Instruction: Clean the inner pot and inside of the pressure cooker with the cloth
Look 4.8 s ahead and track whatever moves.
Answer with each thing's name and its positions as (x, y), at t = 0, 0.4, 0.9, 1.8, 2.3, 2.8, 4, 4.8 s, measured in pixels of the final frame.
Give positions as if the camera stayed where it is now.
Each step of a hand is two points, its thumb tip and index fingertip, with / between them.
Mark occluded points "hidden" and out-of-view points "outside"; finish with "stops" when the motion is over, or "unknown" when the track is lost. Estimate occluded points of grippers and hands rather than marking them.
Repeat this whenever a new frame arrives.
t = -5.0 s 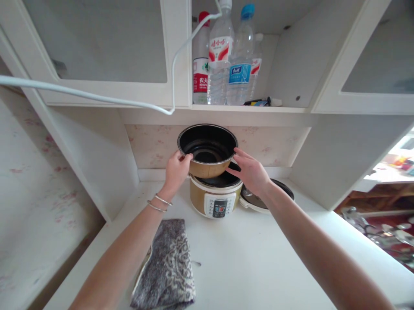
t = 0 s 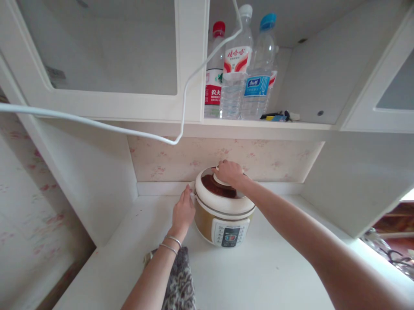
left hand: (189, 197)/(190, 185) (189, 198)/(191, 187) (188, 197)/(191, 187) (188, 197)/(191, 186) (188, 197)/(191, 187) (189, 197)/(191, 186) (189, 197)/(191, 186) (195, 206)/(197, 202)

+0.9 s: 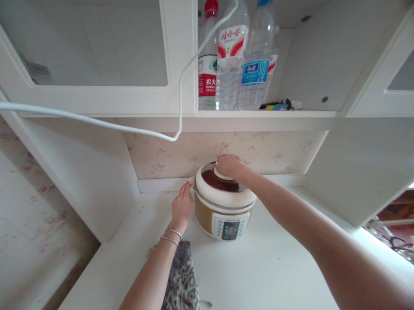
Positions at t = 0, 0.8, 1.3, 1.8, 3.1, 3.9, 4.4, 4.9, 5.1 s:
white and brown cooker lid: (225, 183) (225, 183) (223, 183) (225, 184) (227, 185) (226, 183) (251, 181) (284, 181) (298, 180)
gold and white pressure cooker body: (223, 217) (223, 217) (222, 218) (223, 218) (225, 219) (227, 219) (250, 215) (279, 213) (291, 212)
left hand: (188, 194)/(190, 183) (188, 193)/(190, 183) (188, 194)/(190, 183) (188, 193)/(190, 182) (188, 193)/(191, 182) (195, 202)/(197, 197) (222, 199)/(222, 196) unknown
right hand: (214, 164)/(220, 162) (215, 164)/(220, 162) (216, 164)/(218, 163) (216, 166)/(218, 164) (217, 167)/(216, 162) (271, 264)/(261, 254) (258, 266)/(255, 252) (264, 262)/(258, 253) (263, 263)/(258, 253)

